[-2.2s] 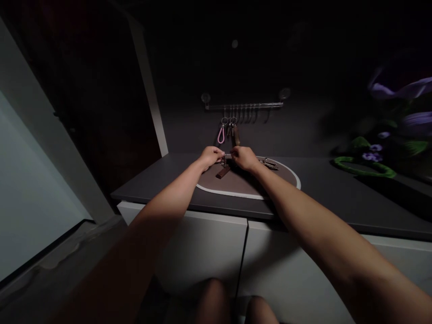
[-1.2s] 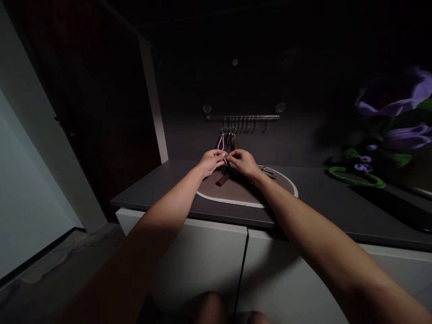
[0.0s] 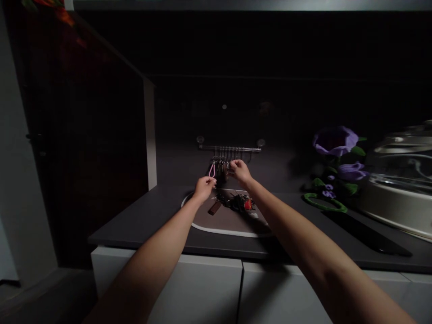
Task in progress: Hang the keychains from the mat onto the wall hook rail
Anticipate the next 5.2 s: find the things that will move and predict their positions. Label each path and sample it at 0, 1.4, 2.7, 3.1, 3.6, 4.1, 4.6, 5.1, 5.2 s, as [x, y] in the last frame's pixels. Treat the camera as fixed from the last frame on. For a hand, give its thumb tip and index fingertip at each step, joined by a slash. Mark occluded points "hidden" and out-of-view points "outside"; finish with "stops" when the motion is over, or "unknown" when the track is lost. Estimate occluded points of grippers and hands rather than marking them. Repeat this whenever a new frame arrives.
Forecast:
left hand: [217, 180]/[217, 181] [214, 180]/[215, 180] [215, 192]/[218, 190] [216, 196]/[217, 197] [214, 196]/[214, 196] [214, 188]/[215, 189] [220, 183]/[218, 184] stops
right hand: [230, 162]/[232, 164] [226, 161]/[227, 160] [229, 182]/[228, 179] [229, 187]/[226, 184] [228, 189]/[223, 185] [227, 189]/[222, 186] [223, 184]/[220, 184] stops

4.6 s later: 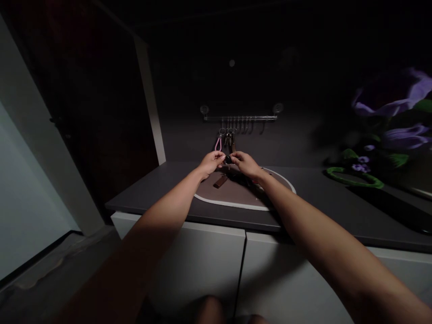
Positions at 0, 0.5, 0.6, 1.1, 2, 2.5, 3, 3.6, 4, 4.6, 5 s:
small black key on a ring: [227, 159] [227, 159] [226, 158] [230, 154] [236, 153] [239, 138] stops
left hand: [227, 156]/[225, 158] [227, 155]/[225, 156] [226, 154]/[224, 155] [227, 154]/[224, 156] [227, 159]/[227, 160] [224, 158]/[226, 159] [223, 157]/[225, 159] [223, 158]/[225, 160] [224, 159]/[225, 161] [227, 165]/[231, 165] [228, 169]/[233, 169]
right hand: [231, 158]/[228, 158] [230, 158]/[231, 158] [230, 157]/[231, 157] [233, 151]/[235, 153] [238, 148]/[240, 151] [240, 130]/[242, 133] unknown

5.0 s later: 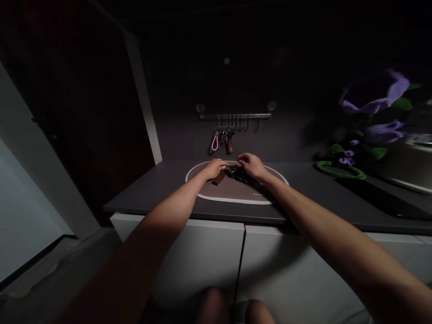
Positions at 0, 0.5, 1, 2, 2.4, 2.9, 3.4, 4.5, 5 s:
black-headed key on a ring: hidden hidden [232, 169] [228, 164] [230, 163] [235, 158] [240, 141] [239, 136] [238, 137]
left hand: [225, 167]/[230, 166] [224, 167]/[225, 169] [223, 162]/[225, 164] [228, 155]/[227, 156] stops
right hand: [239, 161]/[236, 158] [236, 164]/[232, 162] [235, 164]/[231, 163] [231, 159]/[230, 159] [233, 157]/[232, 158] [239, 153]/[237, 155] [244, 137]/[241, 139] [243, 128]/[241, 129] unknown

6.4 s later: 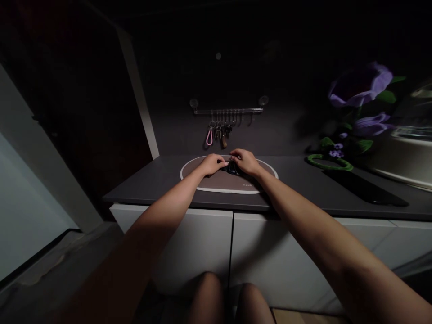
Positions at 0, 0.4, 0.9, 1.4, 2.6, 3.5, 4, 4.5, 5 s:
keychain with brown leather tag: hidden hidden [215, 168] [211, 166] [228, 159] [236, 139] stops
left hand: [227, 164]/[226, 165] [225, 164]/[225, 165] [222, 156]/[223, 158] [218, 144]/[218, 146] [226, 147]/[224, 147] [222, 145]/[220, 148] stops
right hand: [232, 157]/[229, 155] [232, 159]/[227, 157] [231, 159]/[227, 157] [229, 157]/[225, 155] [231, 146]/[229, 148] [242, 118]/[240, 122] [239, 118]/[237, 122] [239, 121]/[237, 125] [239, 125]/[238, 126]

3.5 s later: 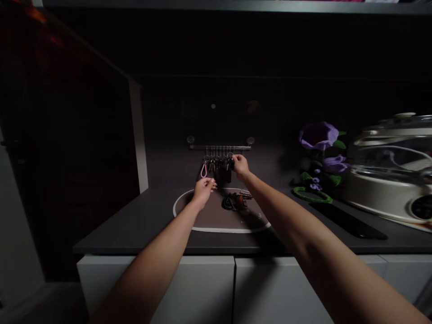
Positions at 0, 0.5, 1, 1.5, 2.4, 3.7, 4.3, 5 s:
left hand: [216, 179]/[215, 182] [217, 179]/[215, 182] [216, 179]/[214, 182] [215, 181]/[214, 182] [219, 178]/[219, 176] [222, 197]/[225, 198] [220, 189]/[222, 191] [220, 182]/[221, 183]
right hand: [233, 154]/[231, 157] [229, 153]/[227, 157] [230, 156]/[228, 159] [230, 160]/[229, 160] [236, 163]/[235, 160] [237, 179]/[234, 178] stops

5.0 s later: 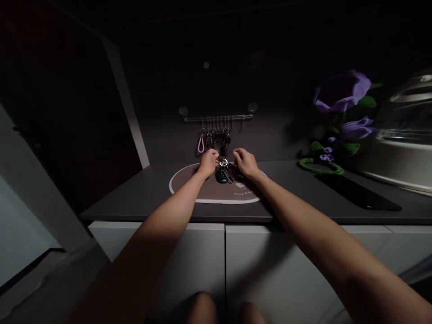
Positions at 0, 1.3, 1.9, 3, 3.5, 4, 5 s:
large key bunch with black fobs and red tag: [224, 172] [222, 165] [223, 164] [224, 162] [229, 164] [234, 160] [238, 145]
left hand: [217, 155]/[219, 156] [214, 145]/[213, 145] [217, 141]/[214, 144] [216, 142]/[214, 144] [220, 148]/[219, 148] [227, 154]/[225, 156] [225, 150]/[224, 152]
right hand: [234, 152]/[231, 153] [227, 155]/[225, 155] [228, 153]/[229, 150] [231, 149]/[230, 151] [234, 144]/[235, 149] [240, 136]/[240, 143] [241, 122]/[242, 130]

